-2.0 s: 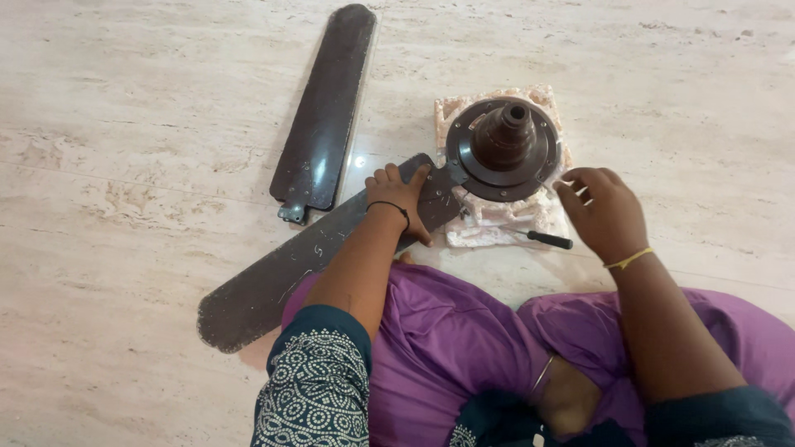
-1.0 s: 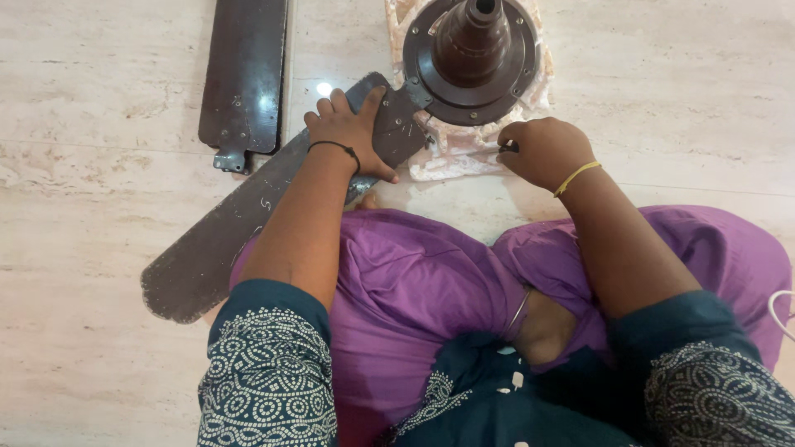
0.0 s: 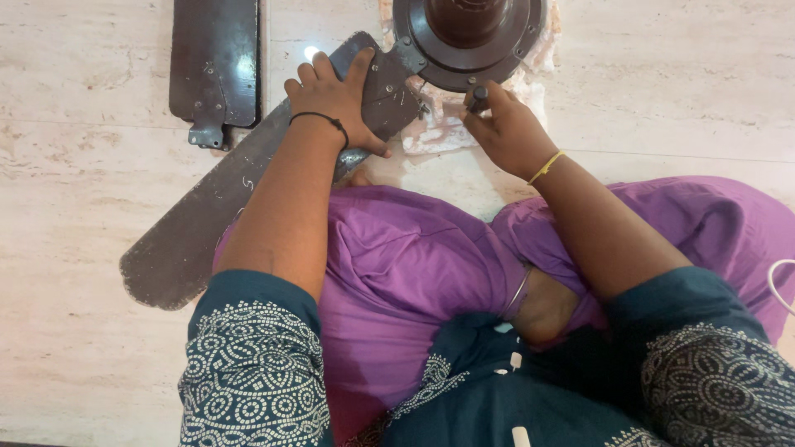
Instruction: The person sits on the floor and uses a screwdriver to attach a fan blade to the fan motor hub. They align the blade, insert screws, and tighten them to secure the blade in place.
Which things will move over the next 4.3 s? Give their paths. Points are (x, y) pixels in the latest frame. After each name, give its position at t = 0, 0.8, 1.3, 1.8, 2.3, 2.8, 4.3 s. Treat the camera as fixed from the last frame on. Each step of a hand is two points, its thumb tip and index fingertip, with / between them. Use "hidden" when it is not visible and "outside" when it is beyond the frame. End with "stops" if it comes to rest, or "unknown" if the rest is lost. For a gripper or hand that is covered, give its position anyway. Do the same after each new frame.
black-handled screwdriver: (476, 102) (477, 65) (426, 43) (402, 52) (411, 42) (417, 54) hidden
right hand: (466, 118)/(473, 103) (470, 78)/(488, 54) (432, 53)/(445, 7) (408, 61)/(413, 23) (413, 52)/(420, 34) (428, 52)/(425, 43) (412, 67)/(436, 51)

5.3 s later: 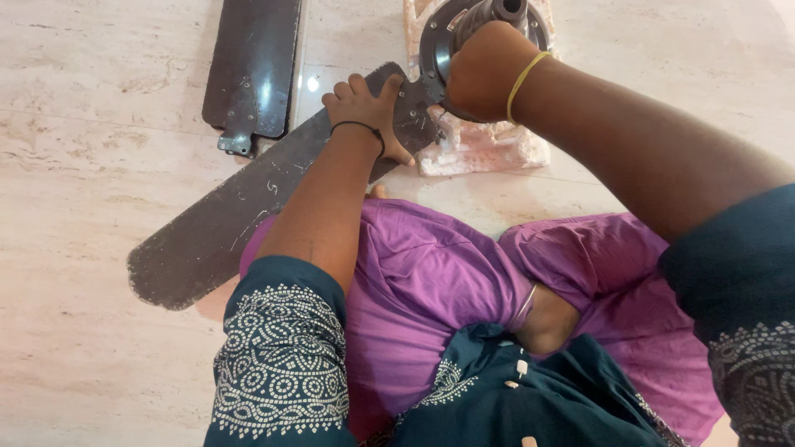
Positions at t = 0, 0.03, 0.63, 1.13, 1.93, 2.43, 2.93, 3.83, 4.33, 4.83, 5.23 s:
black-handled screwdriver: hidden hidden hidden hidden (486, 99) (506, 154) (534, 165) (426, 44) stops
left hand: (407, 167)/(394, 79) (407, 167)/(394, 80) (407, 167)/(393, 77) (406, 163)/(396, 75) (408, 164)/(395, 74) (414, 159)/(392, 77) (530, 199)/(528, 155) (418, 47)/outside (431, 52)/(435, 6) (436, 48)/(438, 7) (439, 46)/(431, 17)
right hand: (477, 92)/(491, 93) (478, 91)/(492, 92) (476, 96)/(484, 98) (466, 93)/(473, 99) (491, 102)/(496, 103) (524, 177)/(509, 148) (521, 173)/(529, 167) (481, 238)/(479, 228) (477, 244)/(474, 230) (476, 244)/(473, 230) (478, 235)/(485, 225)

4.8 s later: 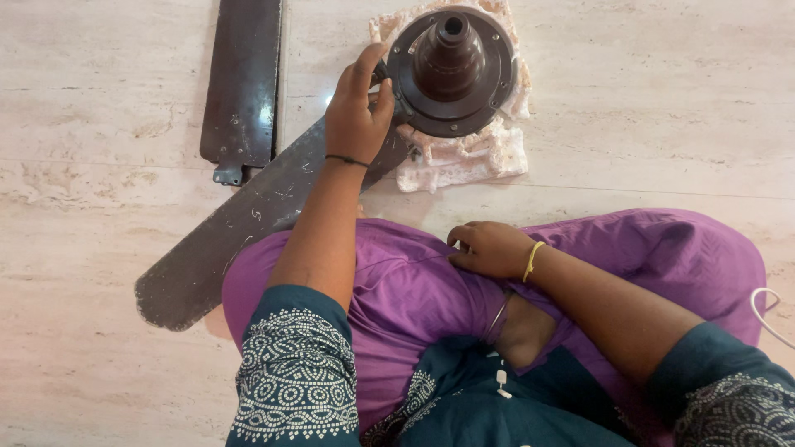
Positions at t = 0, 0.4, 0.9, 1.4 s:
right hand: (453, 260)/(453, 245) (456, 250)/(466, 239) (567, 167)/(581, 154) (522, 127)/(520, 109)

